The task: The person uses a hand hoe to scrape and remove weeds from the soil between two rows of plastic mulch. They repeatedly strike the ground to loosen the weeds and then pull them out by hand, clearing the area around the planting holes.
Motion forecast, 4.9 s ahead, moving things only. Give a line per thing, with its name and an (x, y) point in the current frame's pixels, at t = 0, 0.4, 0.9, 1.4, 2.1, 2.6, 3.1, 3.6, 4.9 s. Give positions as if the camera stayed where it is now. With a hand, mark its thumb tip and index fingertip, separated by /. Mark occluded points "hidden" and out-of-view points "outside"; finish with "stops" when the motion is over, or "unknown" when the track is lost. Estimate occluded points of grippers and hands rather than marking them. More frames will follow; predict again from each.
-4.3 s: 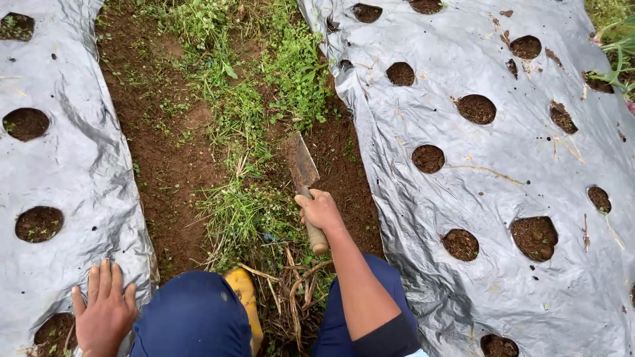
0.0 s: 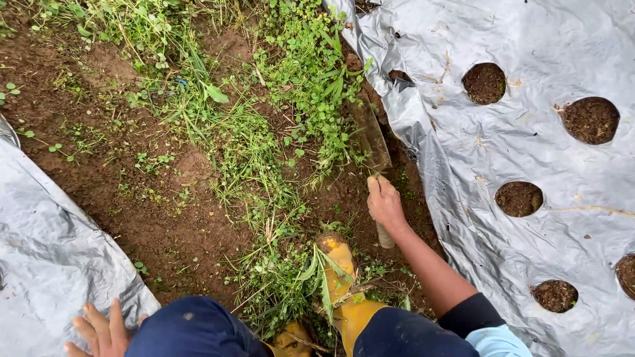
hand hoe with flat metal blade and wooden handle: (374, 159) (369, 171) (361, 164) (364, 172) (354, 154) (354, 157) (361, 160) (369, 159) (391, 197)
left hand: (146, 315)/(113, 299) (133, 286)/(92, 277) (130, 288)/(94, 279) (125, 287)/(92, 280) (123, 287)/(96, 280) (120, 287)/(94, 280) (246, 190)/(238, 161) (298, 165)/(300, 154) (204, 141)/(202, 118)
right hand: (372, 179)/(371, 193) (370, 189)/(373, 206) (362, 183)/(364, 200) (365, 193)/(370, 211) (354, 171)/(357, 189) (354, 177)/(356, 194) (362, 180)/(360, 199) (371, 180)/(366, 197) (386, 218)/(377, 235)

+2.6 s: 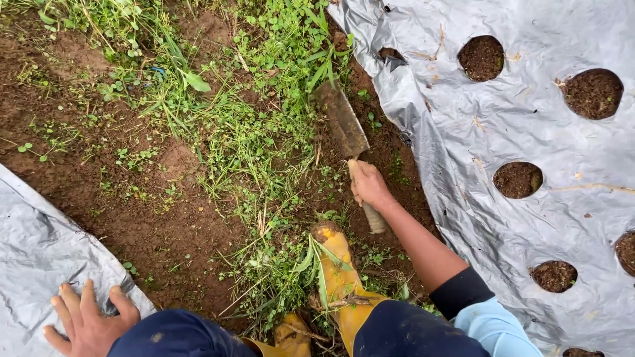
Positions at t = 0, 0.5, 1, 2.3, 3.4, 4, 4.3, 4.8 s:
hand hoe with flat metal blade and wooden handle: (350, 142) (358, 144) (366, 142) (391, 181) (351, 130) (312, 189) (350, 151) (341, 166)
left hand: (115, 290)/(87, 284) (238, 182)/(228, 152) (292, 153)/(294, 141) (191, 133)/(186, 108) (139, 117)/(138, 111) (139, 128)/(138, 118) (168, 137)/(167, 127) (185, 141)/(183, 129)
right hand: (351, 162)/(354, 180) (360, 166)/(359, 185) (369, 165)/(365, 183) (386, 203)/(378, 221) (347, 149)/(347, 166) (324, 206)/(335, 220) (351, 176)/(350, 191) (343, 186)/(346, 198)

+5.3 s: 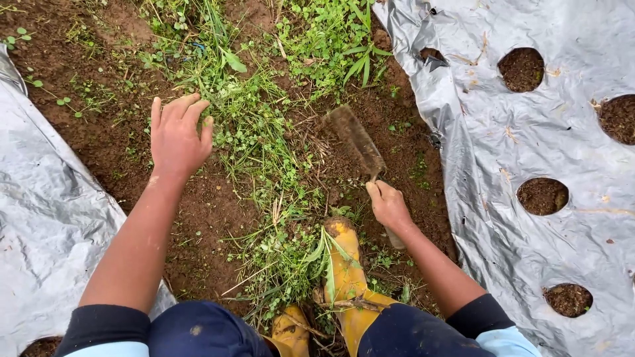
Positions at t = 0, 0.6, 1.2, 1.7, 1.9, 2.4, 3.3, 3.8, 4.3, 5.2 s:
hand hoe with flat metal blade and wooden handle: (367, 162) (369, 164) (365, 166) (380, 160) (400, 150) (372, 157) (379, 130) (374, 124) (376, 127) (368, 134)
left hand: (209, 117)/(206, 103) (216, 119)/(213, 105) (226, 125)/(225, 112) (221, 126)/(222, 114) (222, 126)/(224, 113) (223, 127)/(225, 117) (221, 135)/(223, 124) (221, 137)/(220, 121) (225, 136)/(220, 110) (229, 132)/(227, 110)
right hand: (370, 182)/(371, 198) (372, 184)/(370, 202) (369, 184)/(368, 203) (377, 181)/(376, 197) (392, 175)/(389, 190) (374, 176)/(374, 187) (374, 155)/(370, 171) (372, 146)/(369, 161) (374, 149)/(372, 167) (362, 153)/(357, 172)

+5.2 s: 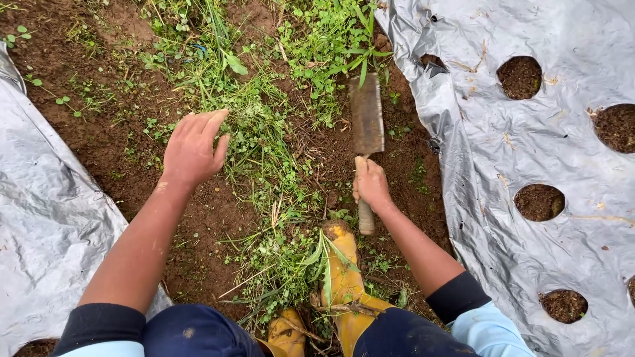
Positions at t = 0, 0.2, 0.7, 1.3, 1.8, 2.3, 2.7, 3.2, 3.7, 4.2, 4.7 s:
hand hoe with flat metal blade and wooden handle: (367, 139) (325, 156) (380, 143) (364, 143) (358, 148) (360, 144) (354, 147) (343, 148) (363, 146) (372, 146) (379, 145)
left hand: (229, 136)/(227, 114) (231, 134)/(230, 112) (221, 136)/(220, 115) (226, 133)/(226, 115) (229, 133)/(229, 115) (230, 134)/(229, 117) (232, 135)/(233, 125) (209, 129)/(207, 115) (227, 139)/(214, 113) (216, 137)/(196, 107) (217, 137)/(197, 112)
right hand: (361, 158)/(356, 177) (329, 182)/(334, 191) (369, 165)/(363, 182) (367, 168)/(362, 182) (357, 167)/(350, 185) (361, 162)/(350, 179) (356, 164)/(344, 180) (345, 178)/(340, 185) (362, 167)/(357, 183) (370, 172)/(364, 188) (376, 169)/(370, 181)

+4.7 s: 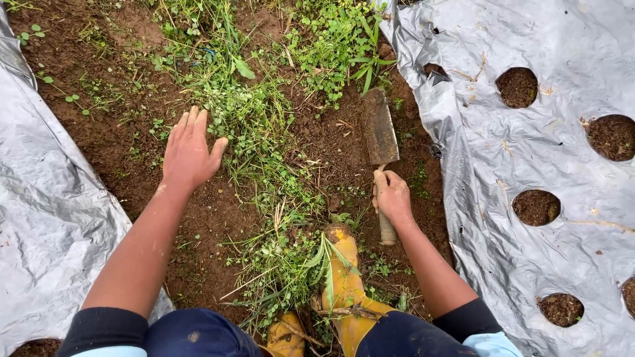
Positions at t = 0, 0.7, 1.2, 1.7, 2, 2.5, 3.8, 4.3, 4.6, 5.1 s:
hand hoe with flat metal blade and wooden handle: (382, 149) (371, 118) (368, 103) (371, 103) (381, 121) (364, 113) (324, 137) (356, 120) (330, 157) (336, 128)
left hand: (226, 138)/(206, 113) (227, 139)/(207, 114) (219, 136)/(197, 112) (216, 136)/(195, 112) (210, 133)/(187, 111) (215, 134)/(194, 111) (217, 124)/(196, 99) (202, 127)/(179, 104) (212, 124)/(189, 100) (205, 127)/(182, 102)
right hand: (379, 172)/(373, 184) (366, 139)/(360, 145) (362, 121)/(357, 127) (360, 125)/(359, 128) (369, 155)/(375, 151) (358, 142)/(359, 139) (334, 172)/(338, 163) (352, 151)/(355, 147) (335, 192)/(338, 184) (342, 158)/(343, 157)

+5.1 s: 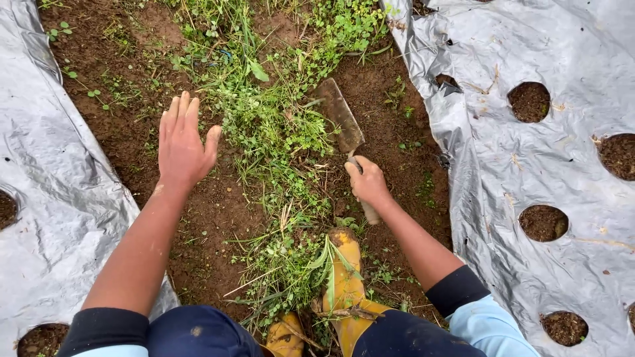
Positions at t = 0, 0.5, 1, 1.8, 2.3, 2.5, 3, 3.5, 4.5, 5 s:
hand hoe with flat metal blade and wooden handle: (345, 134) (333, 150) (368, 163) (387, 161) (389, 146) (385, 155) (393, 159) (410, 155) (377, 134) (365, 122)
left hand: (218, 127)/(197, 102) (228, 128)/(207, 104) (225, 125)/(206, 102) (218, 125)/(201, 102) (224, 126)/(209, 104) (222, 127)/(207, 106) (224, 129)/(210, 106) (215, 131)/(199, 108) (214, 137)/(201, 116) (222, 136)/(206, 114)
right hand: (349, 164)/(350, 162) (343, 178)/(343, 174) (366, 195)/(371, 190) (380, 189)/(375, 191) (383, 177)/(378, 176) (378, 188)/(382, 183) (378, 194)/(386, 188) (396, 184)/(409, 175) (371, 163)/(370, 162) (360, 153)/(361, 152)

